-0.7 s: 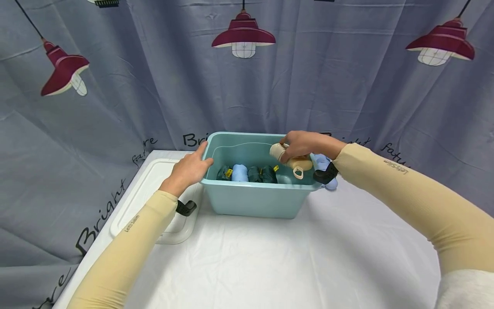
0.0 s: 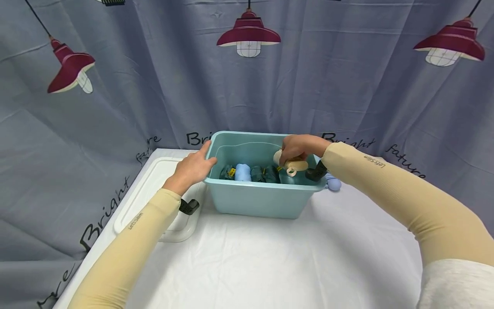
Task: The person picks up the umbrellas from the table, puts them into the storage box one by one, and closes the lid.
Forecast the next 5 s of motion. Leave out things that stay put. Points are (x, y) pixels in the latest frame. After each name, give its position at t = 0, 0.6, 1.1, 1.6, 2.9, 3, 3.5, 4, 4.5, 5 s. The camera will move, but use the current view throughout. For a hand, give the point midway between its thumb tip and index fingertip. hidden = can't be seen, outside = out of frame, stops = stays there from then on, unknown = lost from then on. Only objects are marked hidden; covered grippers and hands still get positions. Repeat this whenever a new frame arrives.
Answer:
beige folded umbrella: (290, 161) (289, 170) (289, 172) (290, 175) stops
right hand: (289, 166) (291, 170) (292, 174) (290, 177) (287, 160) (288, 159) (295, 151) (309, 144) (324, 144) (336, 150)

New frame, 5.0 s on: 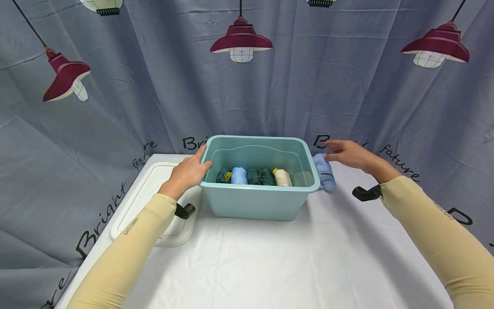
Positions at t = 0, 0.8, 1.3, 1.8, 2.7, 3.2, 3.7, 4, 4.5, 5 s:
light blue folded umbrella with dark trim: (325, 173) (325, 173) (325, 173) (323, 170) (322, 169) (322, 169) (323, 170) (323, 164) (322, 154) (317, 149)
right hand: (329, 151) (332, 160) (331, 161) (329, 164) (330, 165) (331, 165) (334, 166) (334, 160) (334, 149) (335, 141)

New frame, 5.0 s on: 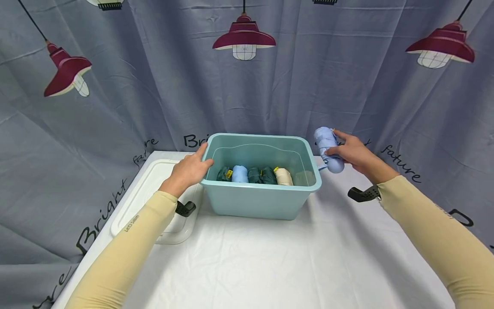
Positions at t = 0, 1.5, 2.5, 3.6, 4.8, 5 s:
light blue folded umbrella with dark trim: (329, 149) (296, 151) (276, 161) (266, 169) stops
right hand: (337, 140) (298, 144) (276, 155) (267, 172) (277, 156) (284, 153)

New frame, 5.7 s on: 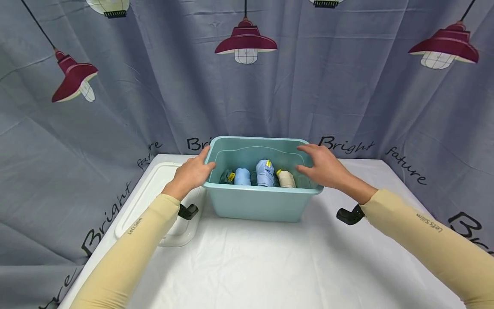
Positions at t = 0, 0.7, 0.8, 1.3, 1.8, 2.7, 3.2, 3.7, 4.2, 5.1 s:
white box lid with gray handle: (158, 202) (158, 202) (158, 202) (158, 202) (158, 202) (158, 202) (158, 202) (183, 195) (183, 195) (175, 168)
left hand: (217, 153) (217, 152) (217, 152) (209, 148) (194, 166) (180, 186) (179, 189) (178, 191) (177, 190) (167, 161)
right hand: (303, 158) (314, 160) stops

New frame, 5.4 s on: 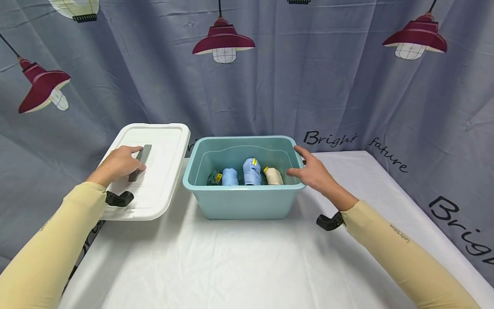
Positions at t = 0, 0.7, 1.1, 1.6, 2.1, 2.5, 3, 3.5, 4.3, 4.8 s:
white box lid with gray handle: (140, 163) (151, 151) (164, 148) (182, 147) (201, 152) (213, 155) (225, 158) (234, 158) stops
left hand: (148, 157) (162, 144) (175, 141) (194, 141) (212, 147) (223, 150) (236, 155) (244, 155) (199, 168) (199, 164)

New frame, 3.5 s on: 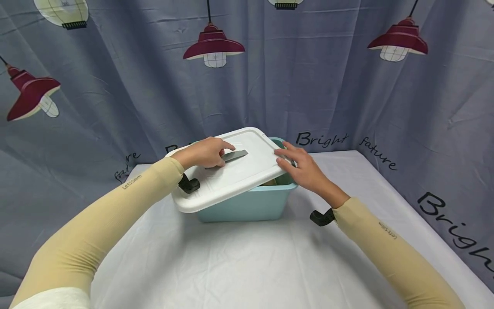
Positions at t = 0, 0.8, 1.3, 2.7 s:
white box lid with gray handle: (225, 160) (226, 161) (227, 158) (236, 160)
left hand: (236, 157) (192, 171) (192, 167) (200, 155)
right hand: (282, 155) (282, 156) (283, 156) (290, 171)

